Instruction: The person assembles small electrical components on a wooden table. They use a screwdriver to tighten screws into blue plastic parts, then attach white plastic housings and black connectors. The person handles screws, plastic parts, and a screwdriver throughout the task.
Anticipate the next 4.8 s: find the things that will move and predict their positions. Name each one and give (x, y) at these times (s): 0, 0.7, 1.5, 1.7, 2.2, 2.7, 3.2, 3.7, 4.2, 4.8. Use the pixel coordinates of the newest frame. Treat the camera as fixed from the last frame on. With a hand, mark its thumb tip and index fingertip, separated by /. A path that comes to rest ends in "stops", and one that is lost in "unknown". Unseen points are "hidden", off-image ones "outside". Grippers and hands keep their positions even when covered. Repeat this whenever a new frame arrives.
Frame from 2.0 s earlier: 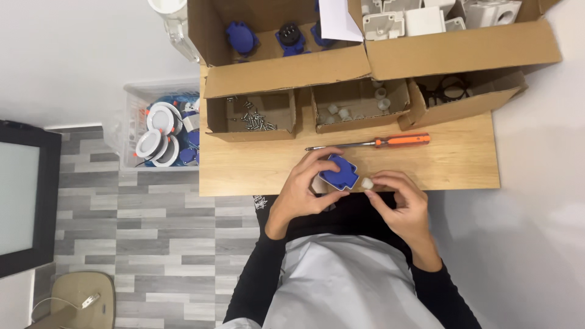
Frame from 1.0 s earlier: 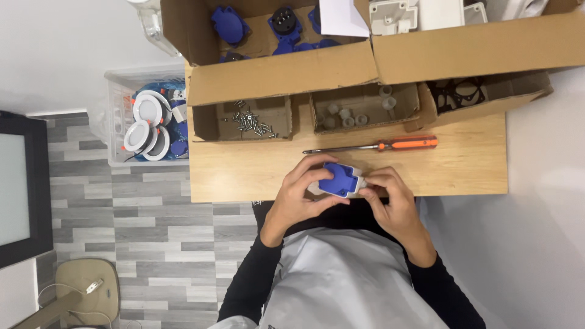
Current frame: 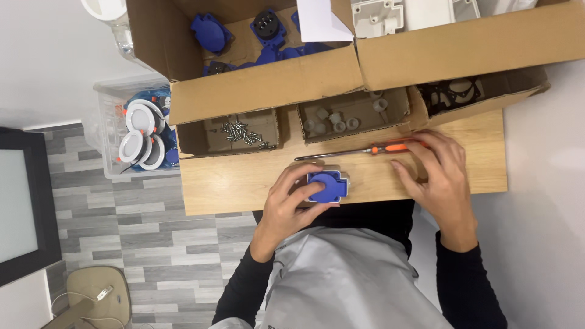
orange-handled screwdriver: (370, 150) (379, 164) (271, 132) (264, 134) (298, 133) (420, 153) (410, 181) (413, 181) (411, 182) (403, 186)
small metal screw: hidden hidden hidden hidden (222, 130) (294, 161) (292, 205) (284, 205) (288, 202) (287, 192)
left hand: (337, 199)/(325, 186) (362, 308)/(362, 277) (350, 292)/(370, 284) (350, 290)/(369, 282) (353, 291)/(369, 282) (315, 272)/(320, 267) (285, 215)/(292, 201) (282, 208)/(284, 203) (286, 206)/(285, 203) (285, 196)/(285, 194)
right hand: (393, 159)/(406, 144) (423, 177)/(431, 170) (304, 147)/(298, 138) (294, 151)/(289, 139) (340, 152)/(342, 142) (492, 158)/(493, 139) (482, 177)/(487, 163) (485, 178)/(488, 165) (486, 184)/(490, 169) (478, 198)/(484, 184)

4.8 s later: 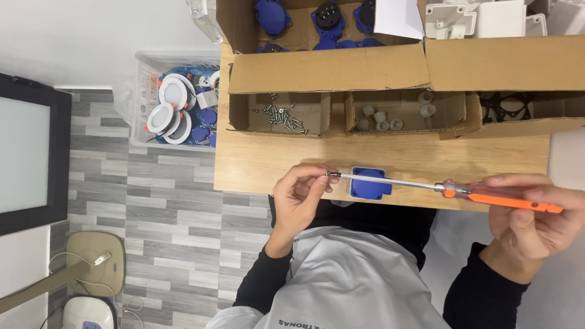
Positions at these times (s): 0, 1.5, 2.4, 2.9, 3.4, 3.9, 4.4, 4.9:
orange-handled screwdriver: (442, 188) (442, 198) (434, 213) (432, 209) (425, 215) (431, 207) (424, 208) (432, 209)
small metal screw: (327, 174) (384, 190) (385, 191) (389, 193) (387, 192) (397, 191) stops
left hand: (325, 178)/(325, 175) (370, 204)/(382, 174) (375, 209)/(381, 173) stops
right hand: (526, 208)/(533, 195) (510, 232)/(509, 166) (494, 243)/(435, 212) (423, 237)/(486, 217) (466, 234)/(425, 223) (400, 231)/(464, 205) (448, 241)/(434, 217) (402, 240)/(463, 207)

